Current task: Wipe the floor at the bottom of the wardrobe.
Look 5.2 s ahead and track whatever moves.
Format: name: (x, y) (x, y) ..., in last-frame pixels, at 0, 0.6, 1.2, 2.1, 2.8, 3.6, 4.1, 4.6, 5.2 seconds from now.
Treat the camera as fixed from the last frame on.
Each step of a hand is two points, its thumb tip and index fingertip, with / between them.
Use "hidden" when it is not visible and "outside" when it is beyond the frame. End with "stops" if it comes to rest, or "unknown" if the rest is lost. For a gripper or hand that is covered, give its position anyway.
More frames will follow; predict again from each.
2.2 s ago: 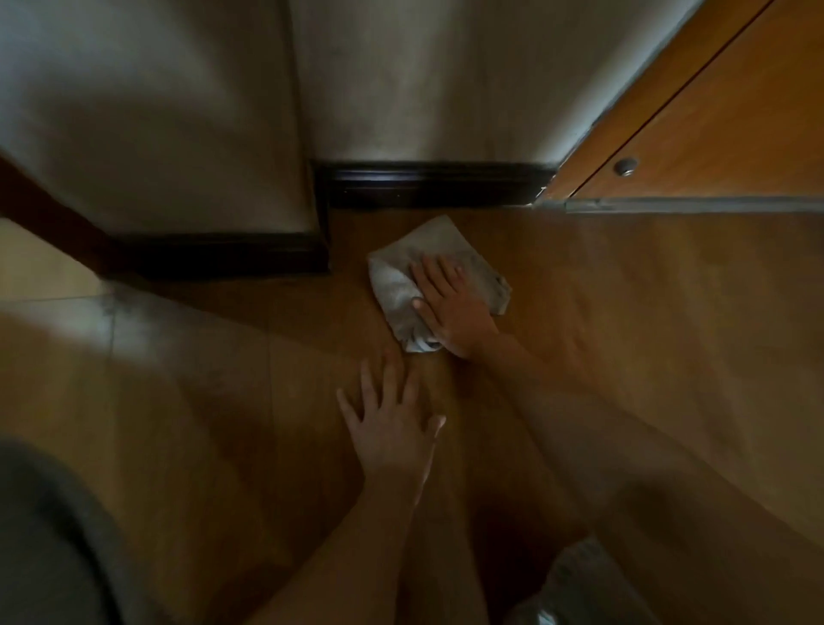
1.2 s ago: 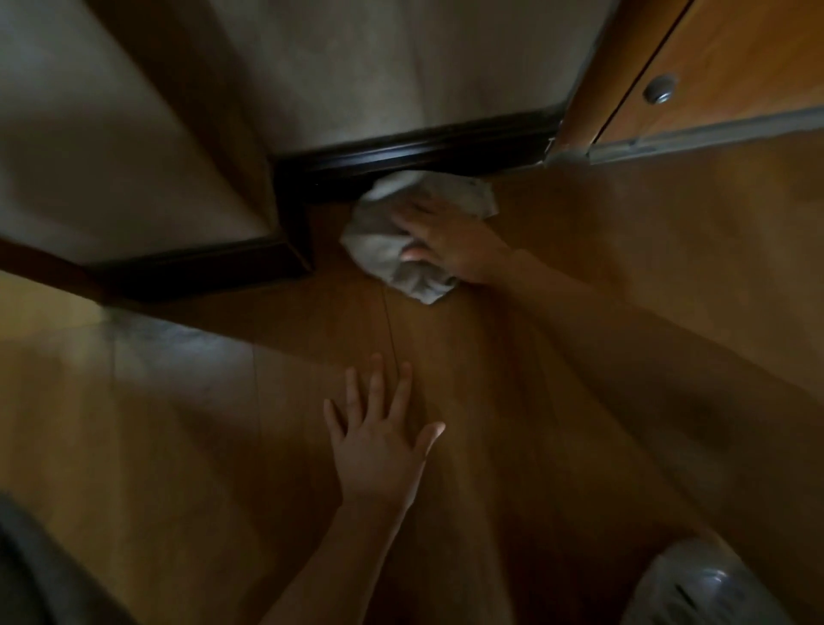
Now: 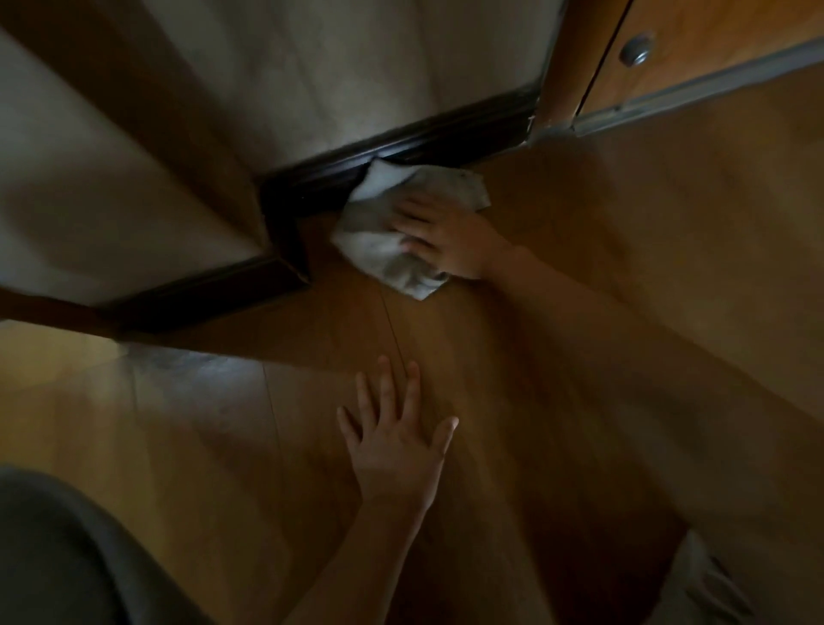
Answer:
gray cleaning cloth: (408, 224) (419, 214) (420, 212) (541, 175) (500, 186) (393, 227) (352, 244) (369, 277) (403, 289)
left hand: (451, 413)/(406, 360) (451, 414)/(407, 359) (451, 413)/(408, 359) (451, 414)/(408, 360) (452, 412)/(408, 359) (452, 412)/(408, 360) (430, 439)/(396, 393) (427, 444)/(395, 397) (425, 444)/(397, 396)
right hand: (402, 247)/(398, 223) (416, 239)/(409, 213) (417, 237)/(409, 211) (521, 194)/(523, 171) (485, 203)/(484, 184) (387, 238)/(381, 218) (333, 265)/(331, 247) (343, 318)/(337, 266) (356, 280)/(362, 237)

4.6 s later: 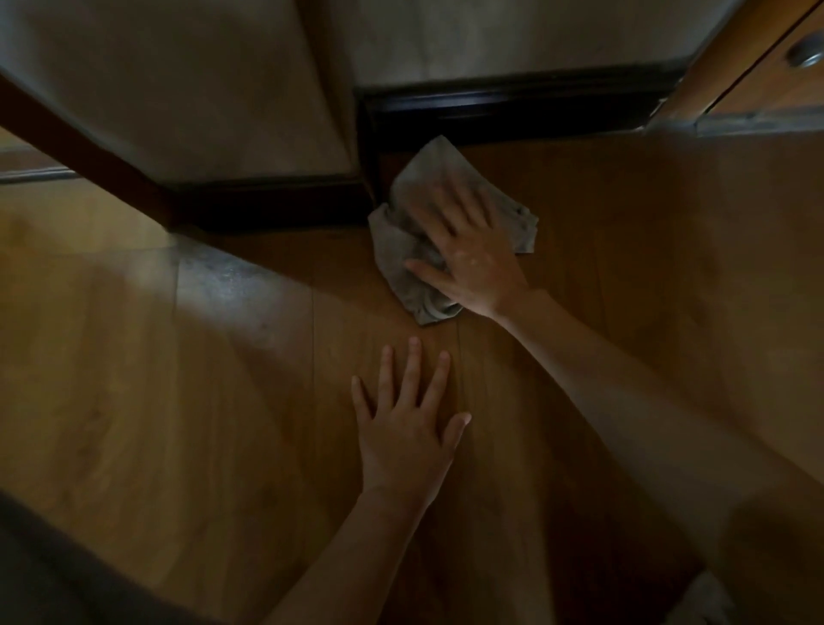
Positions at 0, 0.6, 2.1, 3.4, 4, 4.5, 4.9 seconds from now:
gray cleaning cloth: (445, 229) (479, 249) (451, 203) (513, 196) (534, 212) (325, 286) (399, 280)
left hand: (465, 412)/(439, 358) (463, 412)/(442, 358) (462, 409)/(439, 355) (464, 410)/(440, 350) (464, 411)/(441, 348) (392, 434)/(366, 375) (385, 448)/(362, 394)
right hand: (409, 265)/(414, 209) (436, 227)/(449, 185) (418, 239)/(393, 194) (464, 216)/(462, 168) (495, 226)/(490, 181) (300, 321)/(274, 287) (371, 305)/(346, 270)

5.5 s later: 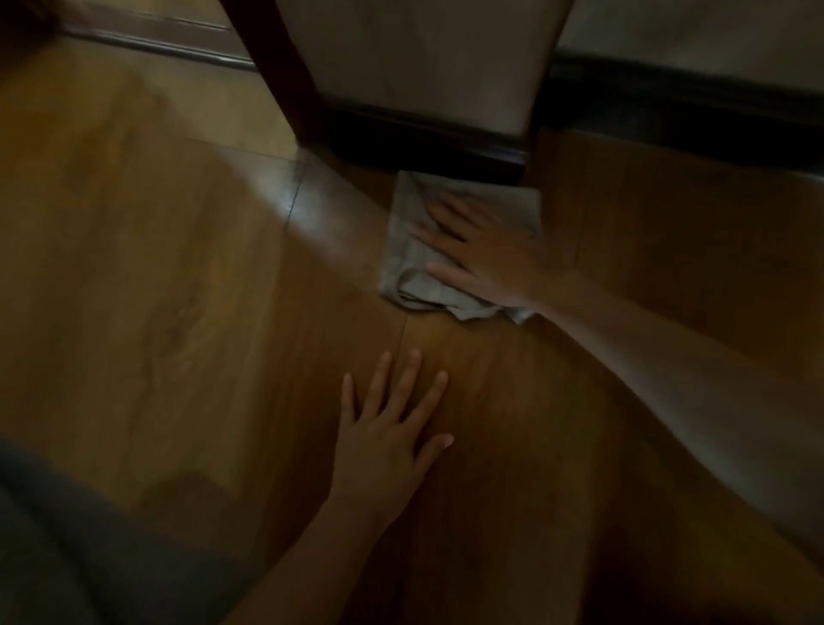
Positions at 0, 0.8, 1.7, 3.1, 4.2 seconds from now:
gray cleaning cloth: (462, 246) (368, 217) (476, 243) (574, 302) (559, 299)
right hand: (425, 261)/(410, 219) (339, 228)/(328, 190) (451, 254)/(435, 213) (535, 329)/(531, 274) (526, 291)/(537, 260)

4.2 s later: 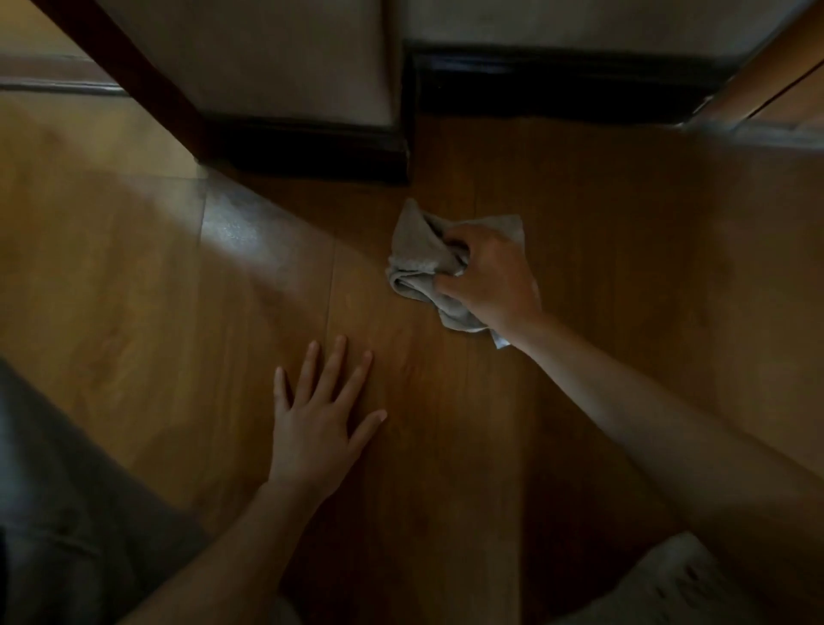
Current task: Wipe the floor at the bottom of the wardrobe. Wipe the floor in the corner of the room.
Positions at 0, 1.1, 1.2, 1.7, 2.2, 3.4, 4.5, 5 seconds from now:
left hand: (382, 406)/(364, 351) outside unknown

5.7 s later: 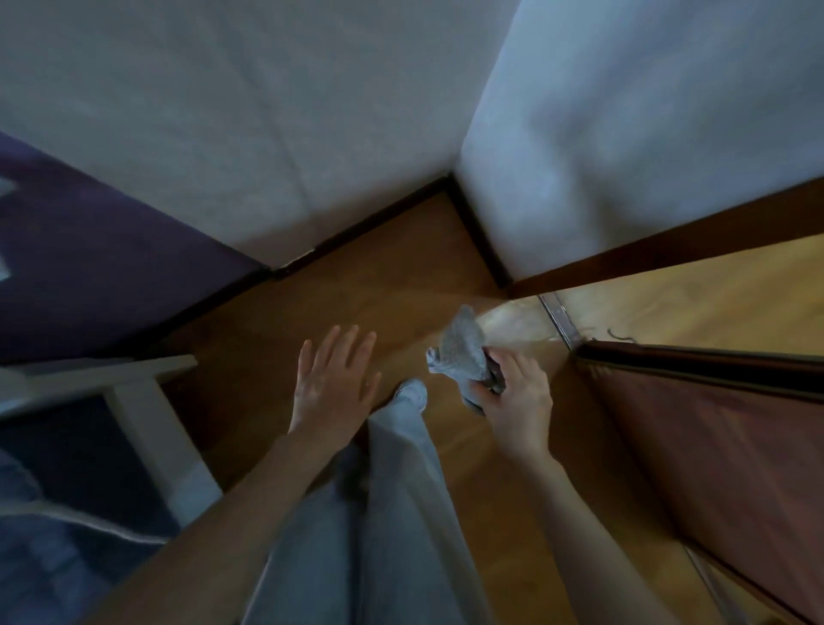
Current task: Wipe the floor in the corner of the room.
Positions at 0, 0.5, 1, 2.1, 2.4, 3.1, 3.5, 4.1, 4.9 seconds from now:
gray cleaning cloth: (465, 358) (437, 320) (415, 300) (438, 272) (438, 273) (478, 300) (466, 275) (448, 271) (462, 296)
left hand: (375, 370)/(367, 333) (374, 310)/(374, 285) (370, 311)/(373, 290) (397, 295)/(394, 273) (400, 297)/(395, 272) (410, 309)/(405, 284) stops
right hand: (472, 379)/(486, 353) (439, 337)/(451, 317) (411, 309)/(425, 301) (424, 276)/(427, 256) (424, 276)/(426, 256) (466, 298)/(474, 282) (457, 277)/(461, 260) (438, 279)/(437, 261) (447, 297)/(457, 277)

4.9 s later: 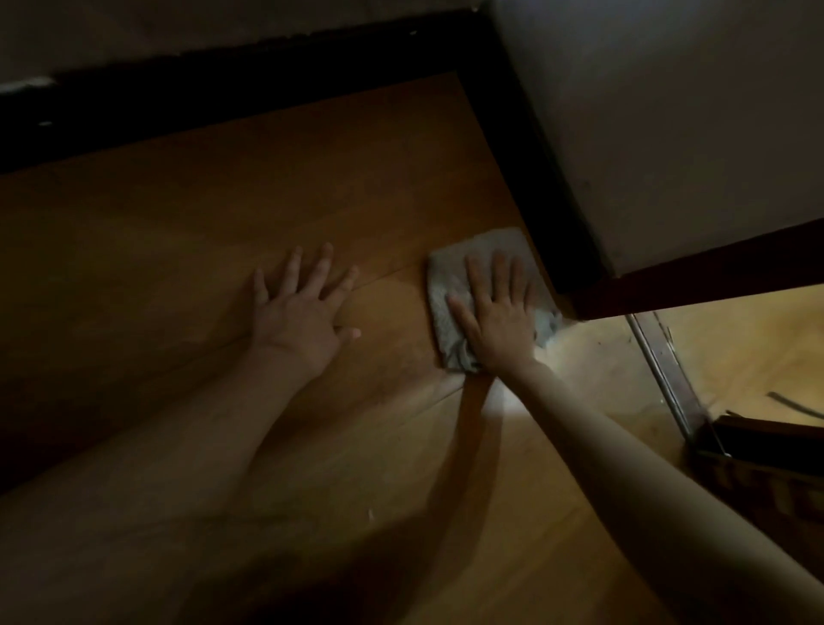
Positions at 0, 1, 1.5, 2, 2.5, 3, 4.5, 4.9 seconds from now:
gray cleaning cloth: (492, 300) (502, 275) (505, 272) (501, 269) (495, 256) (490, 238) (502, 261) (508, 276)
right hand: (455, 300)/(480, 257) (470, 277)/(484, 235) (473, 275)/(486, 232) (468, 270)/(483, 230) (462, 261)/(476, 219) (459, 243)/(472, 200) (469, 262)/(482, 221) (477, 279)/(489, 236)

